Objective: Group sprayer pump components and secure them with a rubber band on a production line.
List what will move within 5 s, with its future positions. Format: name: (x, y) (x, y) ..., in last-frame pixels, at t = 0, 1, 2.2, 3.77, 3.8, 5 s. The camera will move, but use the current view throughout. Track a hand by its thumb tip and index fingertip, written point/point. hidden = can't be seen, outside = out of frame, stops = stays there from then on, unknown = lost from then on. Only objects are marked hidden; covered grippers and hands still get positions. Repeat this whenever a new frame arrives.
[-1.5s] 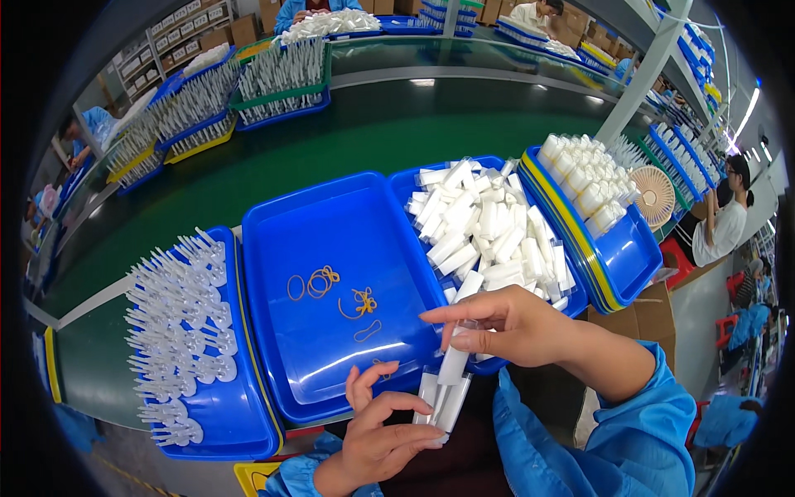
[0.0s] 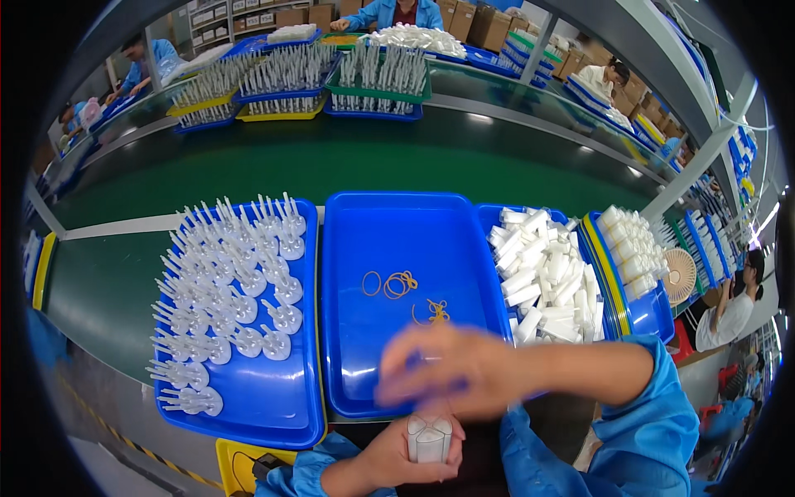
bundle of white pump components: (430, 441) (398, 449) (464, 458) (667, 294) (662, 289) hidden
orange rubber band: (371, 283) (465, 389) (526, 421) hidden hidden hidden
left hand: (458, 466)/(459, 437) (435, 490)/(423, 458) (479, 464)/(466, 401) (282, 401)/(272, 374) (270, 399)/(260, 373) (203, 408)/(203, 408)
right hand: (421, 408)/(393, 392) (472, 381)/(465, 373) (605, 377)/(573, 387) (671, 290)/(682, 286) (665, 286)/(676, 282) (566, 263)/(563, 245)

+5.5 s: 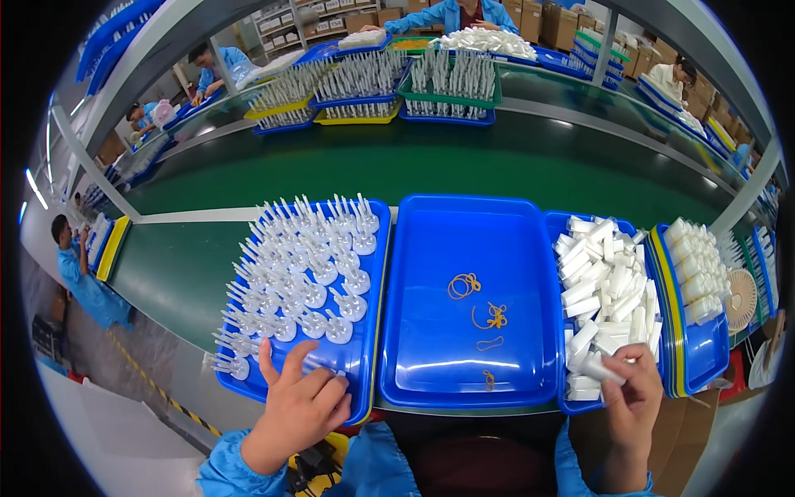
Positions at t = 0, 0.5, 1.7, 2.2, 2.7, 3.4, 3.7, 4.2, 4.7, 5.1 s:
white pronged plastic base: (319, 372) (367, 433) (508, 424) (507, 446) (514, 431) (513, 424) (523, 407) (513, 407) (516, 447) (502, 403)
white block in clear sleeve: (604, 369) (566, 397) (559, 392) (567, 426) (568, 409) (541, 411) (553, 385) (545, 393) (544, 438) (523, 392)
left hand: (339, 395)/(341, 389) (377, 459)/(378, 455) (495, 454)/(503, 453) (488, 475)/(500, 476) (497, 464)/(508, 464) (501, 436)/(510, 400) (512, 401)/(532, 379) (515, 408)/(523, 391) (500, 456)/(504, 442) (500, 428)/(507, 420)
right hand: (604, 386)/(608, 362) (582, 392)/(578, 348) (571, 388)/(563, 355) (576, 418)/(570, 389) (578, 404)/(571, 375) (557, 402)/(549, 374) (573, 371)/(556, 351) (562, 382)/(551, 361) (567, 413)/(571, 374) (581, 296)/(572, 287)

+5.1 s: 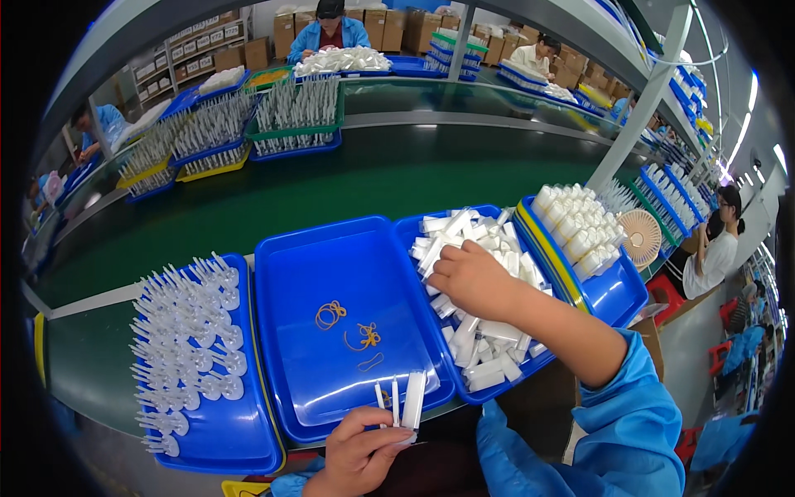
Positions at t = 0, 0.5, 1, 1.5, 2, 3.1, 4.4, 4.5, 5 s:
white pronged plastic base: (396, 416) (414, 419) (430, 422) (433, 426) (433, 441) (422, 425) (446, 459) (445, 460) (410, 419)
white block in clear sleeve: (414, 401) (434, 408) (451, 420) (449, 428) hidden (435, 417) hidden hidden hidden
white block in clear sleeve: hidden (464, 339) (461, 368) (466, 393) (465, 418) (417, 411) hidden hidden hidden
white block in clear sleeve: hidden hidden hidden hidden hidden (449, 314) (466, 444) (457, 447) (421, 410)
left hand: (406, 440)/(407, 431) (419, 448)/(426, 444) (429, 455)/(444, 453) (423, 459)/(443, 460) (427, 467)/(435, 460) (429, 454)/(429, 450) (444, 484)/(433, 474) (441, 475)/(425, 465) (415, 447)/(398, 437)
right hand: (454, 290)/(442, 284) (471, 342)/(458, 316) (461, 348)/(442, 313) (475, 380)/(458, 345) (468, 412)/(451, 384) (450, 325)/(445, 260) (470, 449)/(457, 426) (459, 456)/(447, 431) (471, 226)/(454, 213)

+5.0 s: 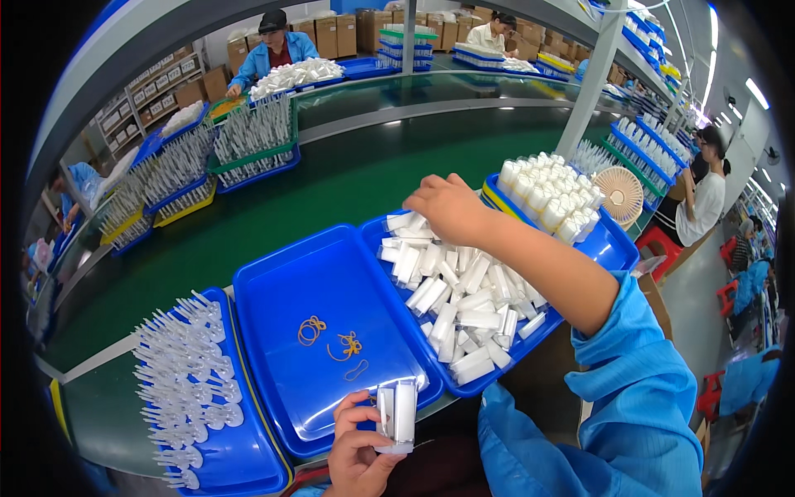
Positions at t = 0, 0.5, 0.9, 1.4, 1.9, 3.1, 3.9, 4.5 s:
white pronged plastic base: (396, 422) (402, 423) (417, 423) (423, 431) (434, 461) (341, 442) (403, 448) (401, 447)
white block in clear sleeve: hidden (416, 246) (424, 365) (430, 396) (441, 438) hidden hidden hidden
orange rubber band: hidden (306, 333) (306, 333) (306, 333) (306, 333) (302, 347) (409, 421) (399, 448)
left hand: (407, 449)/(386, 442) (420, 455)/(412, 451) (432, 458)/(431, 453) (434, 465)/(433, 456) (439, 487)/(438, 484) (382, 446)/(356, 429) (420, 445)/(343, 394) (417, 433)/(315, 413)
right hand: (433, 219)/(414, 210) (425, 253)/(413, 244) (422, 364)/(388, 335) (433, 393)/(399, 367) (443, 432)/(408, 416) (305, 346)/(304, 337) (483, 392)/(437, 401) (441, 440)/(396, 404)

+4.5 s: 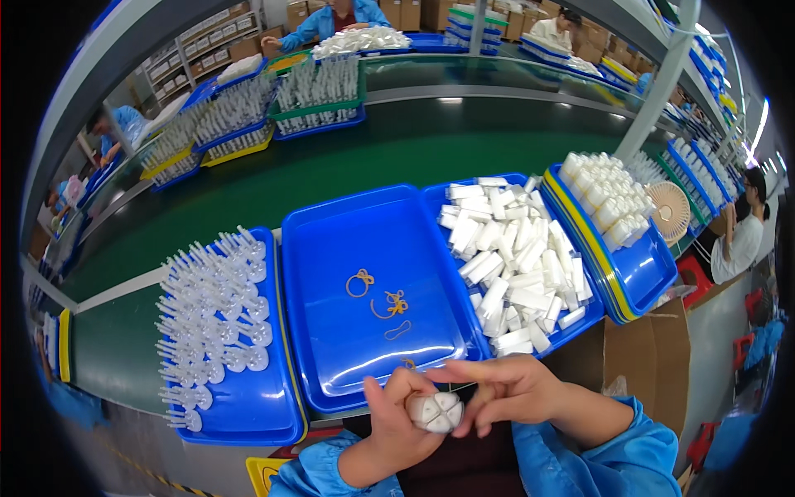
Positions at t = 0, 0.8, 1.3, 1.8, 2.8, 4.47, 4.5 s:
white pronged plastic base: (436, 413) (677, 245) (642, 217) hidden hidden hidden hidden
white pronged plastic base: hidden hidden hidden (213, 363) (445, 397) (443, 393) (439, 387)
white block in clear sleeve: hidden hidden hidden hidden (477, 336) (461, 382) (452, 377)
left hand: (449, 402)/(360, 361) (278, 407)/(261, 384) (225, 371)/(219, 353) (225, 376)/(218, 364) (448, 431)/(444, 423) (439, 423)/(430, 408) (438, 418)/(424, 404)
right hand: (477, 411)/(442, 365) (673, 258)/(688, 243) (649, 214)/(650, 217) (496, 204)/(482, 189) (484, 323)/(460, 294) (473, 370)/(458, 329) (474, 345)/(461, 300)

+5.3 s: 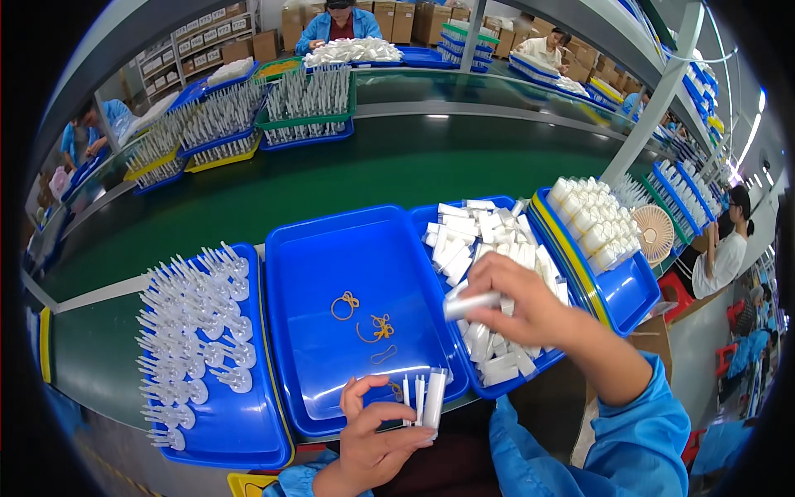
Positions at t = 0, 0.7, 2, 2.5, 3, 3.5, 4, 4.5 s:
white pronged plastic base: (421, 409) (441, 419) (399, 411) (441, 417) (439, 421) (449, 448) (417, 419) (430, 418)
white block in clear sleeve: (435, 399) (455, 414) hidden (457, 413) (453, 417) hidden hidden hidden
white block in clear sleeve: (472, 304) (467, 371) (408, 399) (438, 405) hidden hidden hidden hidden
white block in clear sleeve: hidden hidden hidden (457, 348) (456, 378) (461, 438) (427, 412) hidden
white block in clear sleeve: hidden hidden hidden hidden hidden hidden (478, 217) (456, 337)
left hand: (429, 442)/(428, 435) (441, 452)/(446, 446) (413, 438)/(403, 431) (446, 458)/(449, 445) (442, 456)/(447, 445) (445, 464)/(427, 451) (430, 448)/(412, 439) (438, 452)/(434, 447)
right hand: (475, 317)/(469, 299) (474, 368)/(447, 331) (457, 255)/(447, 248) (453, 356)/(430, 307) (461, 375)/(434, 337) (463, 438)/(435, 408) (481, 233)/(485, 206) (453, 331)/(433, 284)

